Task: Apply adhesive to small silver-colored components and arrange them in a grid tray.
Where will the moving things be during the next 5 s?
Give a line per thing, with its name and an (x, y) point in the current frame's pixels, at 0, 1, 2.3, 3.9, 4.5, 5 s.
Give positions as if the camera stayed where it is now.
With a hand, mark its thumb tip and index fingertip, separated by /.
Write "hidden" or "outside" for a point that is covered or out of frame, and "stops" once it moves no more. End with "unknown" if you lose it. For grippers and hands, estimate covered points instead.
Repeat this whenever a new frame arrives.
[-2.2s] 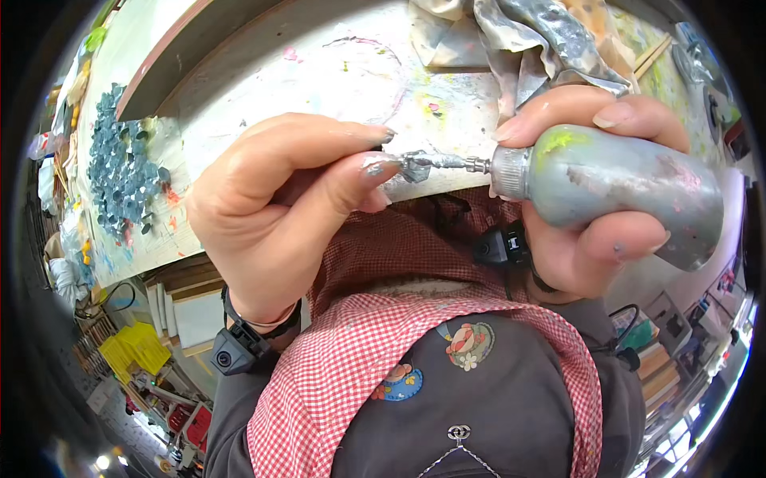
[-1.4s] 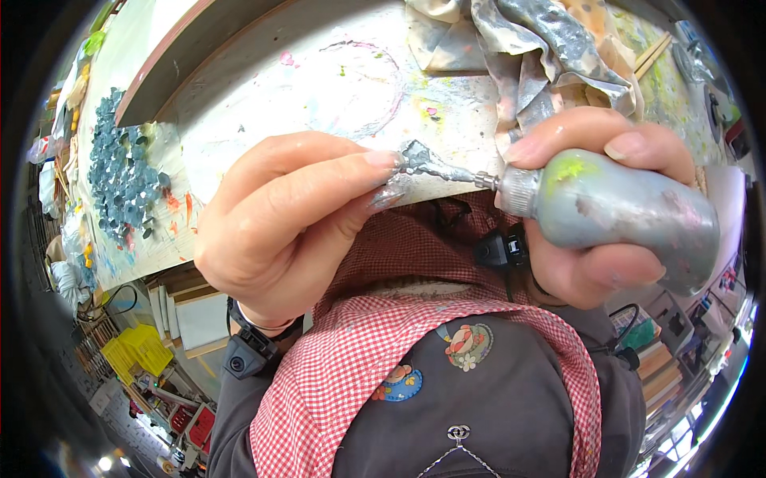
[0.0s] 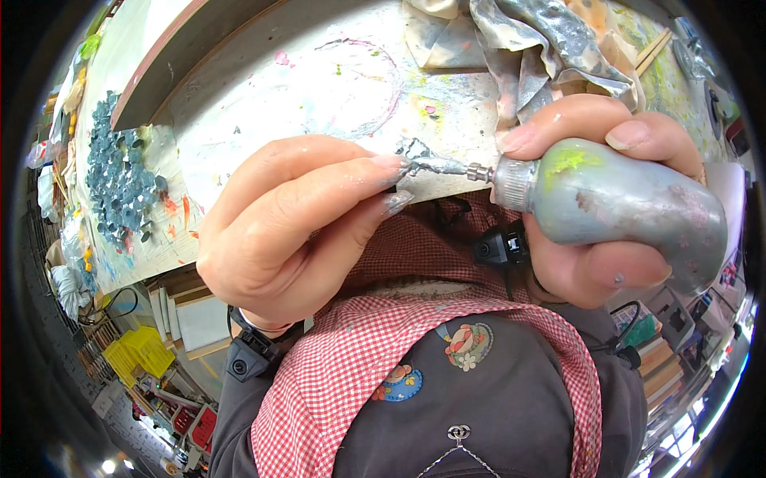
grey squeeze bottle with needle tip: (620, 201) (614, 205) (632, 202) (626, 189) (634, 197) (631, 221)
small silver-blue faceted component: hidden (410, 158) (409, 161) (411, 164) (409, 162) (400, 145)
right hand: (666, 315)/(648, 109) (641, 326)/(633, 112) (685, 299)/(664, 116) (663, 310)/(618, 93) (669, 313)/(643, 117) (656, 330)/(643, 123)

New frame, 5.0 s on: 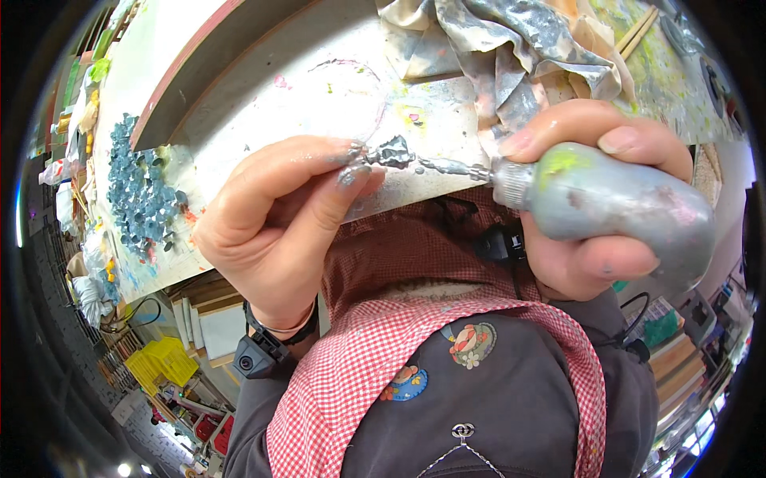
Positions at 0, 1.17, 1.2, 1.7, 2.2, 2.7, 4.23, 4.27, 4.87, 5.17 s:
grey squeeze bottle with needle tip: (610, 203) (604, 199) (601, 201) (642, 190) (625, 209) (616, 200) (605, 215) stops
small silver-blue faceted component: (391, 152) (398, 154) (397, 155) (399, 136) (259, 116) (205, 7) (204, 14) (211, 9) outside hidden
left hand: (345, 172)/(333, 150) (343, 180)/(346, 159) (345, 181)/(347, 160) (356, 175)/(345, 141) (254, 136)/(233, 117) (199, 25)/(196, 21) (181, 21)/outside (184, 16)/outside outside (199, 3)/outside
right hand: (648, 316)/(616, 101) (640, 317)/(602, 111) (640, 321)/(608, 112) (681, 296)/(656, 108) (654, 259)/(609, 142) (638, 257)/(601, 130) (584, 279)/(602, 153) (583, 281)/(603, 155) (581, 290)/(603, 156) (586, 287)/(602, 152)

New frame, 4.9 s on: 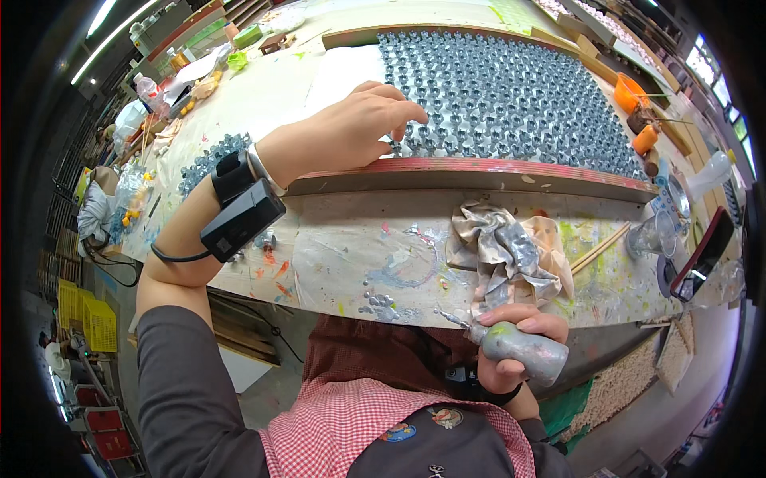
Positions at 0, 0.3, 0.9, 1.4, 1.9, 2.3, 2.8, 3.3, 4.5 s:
grey squeeze bottle with needle tip: (521, 348) (520, 348) (526, 340) (523, 334) (521, 339) (520, 339) (523, 339) (522, 336) (517, 326)
bunch of silver-blue components: hidden hidden (246, 229) (287, 244) (333, 241) stops
bunch of silver-blue components: hidden hidden hidden hidden (233, 194) (253, 190) (238, 231) (283, 245) (278, 232)
left hand: (379, 137)/(421, 120) (369, 135)/(401, 114) (257, 259)/(235, 202) (297, 268)/(285, 226) (324, 235)/(304, 196) (269, 191)/(275, 166) (248, 239)/(255, 215) (315, 276)/(284, 202) (396, 301)/(410, 290)
right hand: (502, 378)/(530, 322) (505, 376)/(530, 320) (528, 360)/(537, 304) (524, 352)/(536, 299) (525, 356)/(538, 303) (520, 354)/(536, 301) (525, 354)/(537, 300) (522, 353)/(535, 298) (535, 348)/(529, 281)

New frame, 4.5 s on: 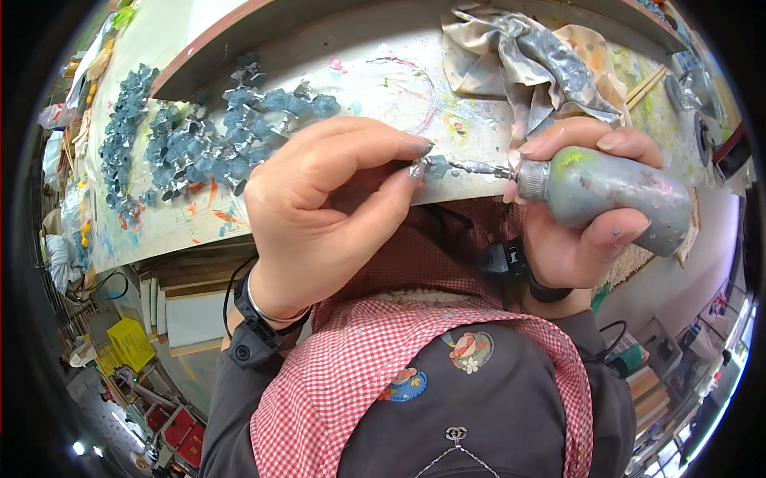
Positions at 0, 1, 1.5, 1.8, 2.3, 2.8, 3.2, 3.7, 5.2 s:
grey squeeze bottle with needle tip: (608, 194) (608, 205) (596, 202) (594, 198) (602, 201) (593, 192) (595, 196) (601, 202) (598, 182)
left hand: (383, 174)/(400, 150) (382, 176)/(399, 151) (386, 184)/(403, 160) (385, 181)/(404, 162) (389, 186)/(405, 165) (393, 187)/(410, 166) (384, 185)/(398, 165) (383, 183)/(398, 163) (385, 181)/(385, 154)
right hand: (651, 239)/(605, 114) (653, 277)/(609, 132) (624, 279)/(586, 117) (630, 293)/(604, 130) (647, 292)/(622, 138) (632, 291)/(608, 132) (634, 293)/(611, 130) (630, 297)/(617, 145) (648, 275)/(608, 122)

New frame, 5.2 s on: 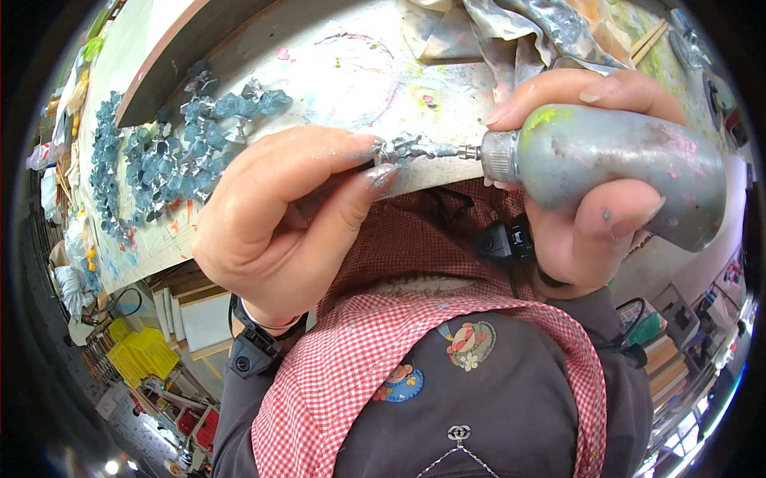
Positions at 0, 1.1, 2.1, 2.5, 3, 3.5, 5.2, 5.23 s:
grey squeeze bottle with needle tip: (610, 160) (622, 178) (636, 187) (623, 164) (641, 187) (642, 216) (616, 182) (617, 185)
small silver-blue faceted component: (399, 149) (405, 162) (389, 136) (390, 139) (393, 143) (399, 144) (413, 162) (412, 162)
left hand: (354, 174)/(344, 146) (349, 166)/(344, 144) (345, 170)/(331, 143) (359, 176)/(336, 160) (350, 170)/(336, 140) (347, 164)/(350, 134) (363, 158)/(365, 136) (363, 159)/(365, 137)
right hand: (673, 287)/(618, 79) (651, 306)/(623, 88) (684, 269)/(613, 71) (669, 287)/(613, 75) (671, 331)/(653, 113) (669, 322)/(668, 147) (672, 276)/(601, 62) (671, 284)/(605, 63)

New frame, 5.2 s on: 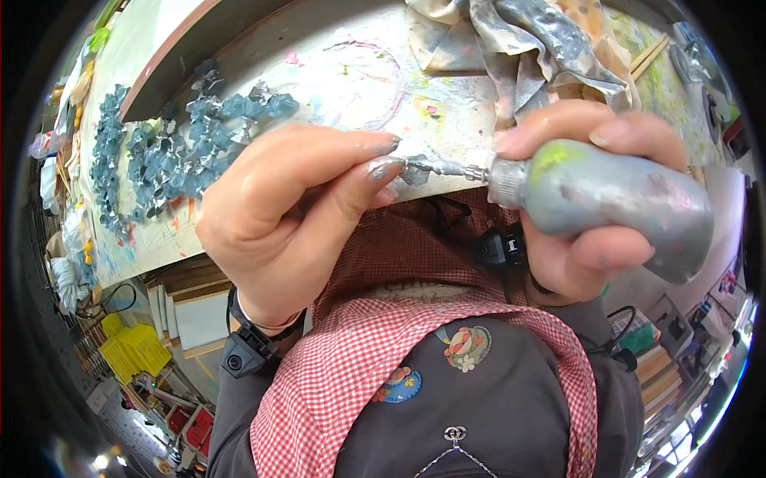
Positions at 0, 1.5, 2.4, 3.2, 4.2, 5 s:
grey squeeze bottle with needle tip: (608, 197) (605, 203) (615, 208) (599, 201) (633, 200) (626, 194)
small silver-blue faceted component: (414, 170) (415, 164) (413, 161) (415, 162) (412, 164) (399, 143)
left hand: (366, 165)/(369, 144) (372, 191)/(388, 166) (366, 187)/(374, 163) (369, 158)/(368, 137) (366, 164)/(363, 142) (358, 170)/(347, 143)
right hand: (657, 290)/(602, 81) (626, 314)/(619, 131) (635, 326)/(632, 124) (631, 317)/(619, 114) (661, 306)/(642, 118) (676, 266)/(606, 88)

